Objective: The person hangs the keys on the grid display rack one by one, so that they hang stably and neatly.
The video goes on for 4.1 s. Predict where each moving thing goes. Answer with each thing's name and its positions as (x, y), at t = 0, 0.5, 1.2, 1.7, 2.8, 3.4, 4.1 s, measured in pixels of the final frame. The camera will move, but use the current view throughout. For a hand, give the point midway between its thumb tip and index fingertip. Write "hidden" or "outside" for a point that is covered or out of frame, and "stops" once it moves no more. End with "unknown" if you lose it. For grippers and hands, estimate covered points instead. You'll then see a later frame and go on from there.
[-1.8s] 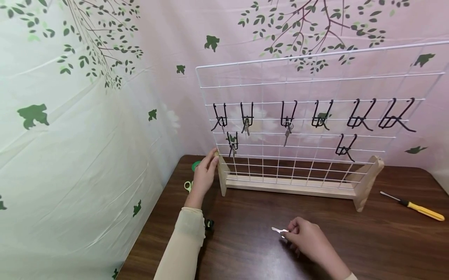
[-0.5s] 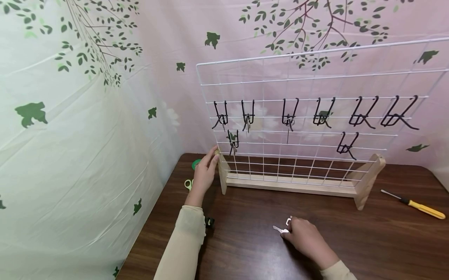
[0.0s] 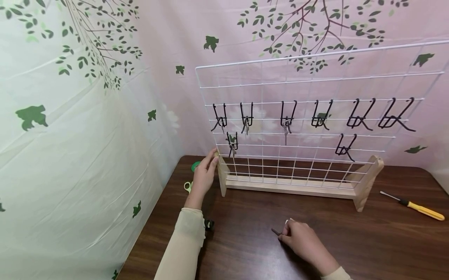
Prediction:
silver key on ring: (277, 233) (277, 229) (280, 226) (282, 218) (317, 159) (319, 144) (320, 136)
right hand: (287, 240) (283, 235) (284, 231) (290, 219) (327, 153) (327, 138) (333, 138)

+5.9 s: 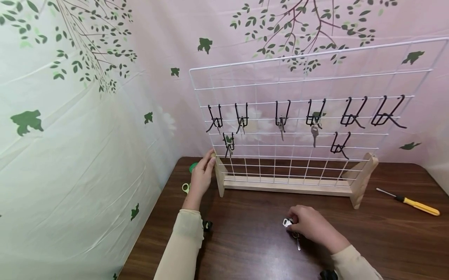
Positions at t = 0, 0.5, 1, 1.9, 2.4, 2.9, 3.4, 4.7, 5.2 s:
silver square-headed key on ring: (288, 223) (287, 223) (286, 225) (287, 225) (289, 223) (299, 208) (315, 184) (353, 140) (352, 136)
right hand: (293, 228) (291, 228) (292, 229) (294, 228) (295, 228) (299, 207) (325, 178) (369, 133) (371, 143)

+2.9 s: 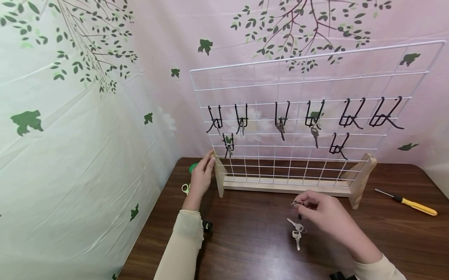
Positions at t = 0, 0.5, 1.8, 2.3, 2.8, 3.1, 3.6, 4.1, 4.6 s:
silver square-headed key on ring: (298, 208) (314, 184) (352, 141) (350, 137) stops
right hand: (298, 208) (324, 178) (367, 133) (369, 143) (353, 177) (330, 194) (308, 235) (303, 242) (299, 238)

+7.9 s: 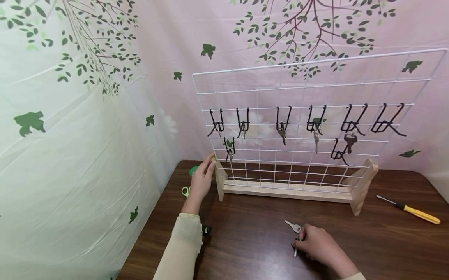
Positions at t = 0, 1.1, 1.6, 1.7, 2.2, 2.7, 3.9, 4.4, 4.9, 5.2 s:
silver square-headed key on ring: (295, 247) (288, 239) (288, 238) (288, 237) (294, 232) (307, 218) (350, 173) (342, 173) (340, 163) (340, 163)
right hand: (302, 246) (293, 239) (293, 235) (291, 232) (296, 233) (311, 221) (358, 172) (354, 169) (353, 182) (332, 203)

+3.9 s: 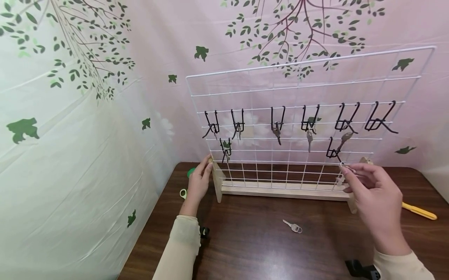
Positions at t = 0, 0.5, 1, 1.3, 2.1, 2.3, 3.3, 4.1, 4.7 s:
silver square-headed key on ring: (345, 172) (338, 172) (335, 162) stops
right hand: (352, 170) (348, 167) (348, 180) (328, 201) (300, 233) (302, 229) (300, 226) (298, 229) (298, 215)

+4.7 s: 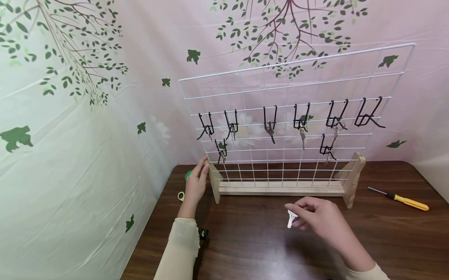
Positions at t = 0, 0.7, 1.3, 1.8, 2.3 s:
silver round-headed key on ring: (291, 218) (341, 172) (372, 142) (366, 142) (365, 139)
right hand: (293, 212) (352, 168) (385, 135) (378, 135) (378, 134)

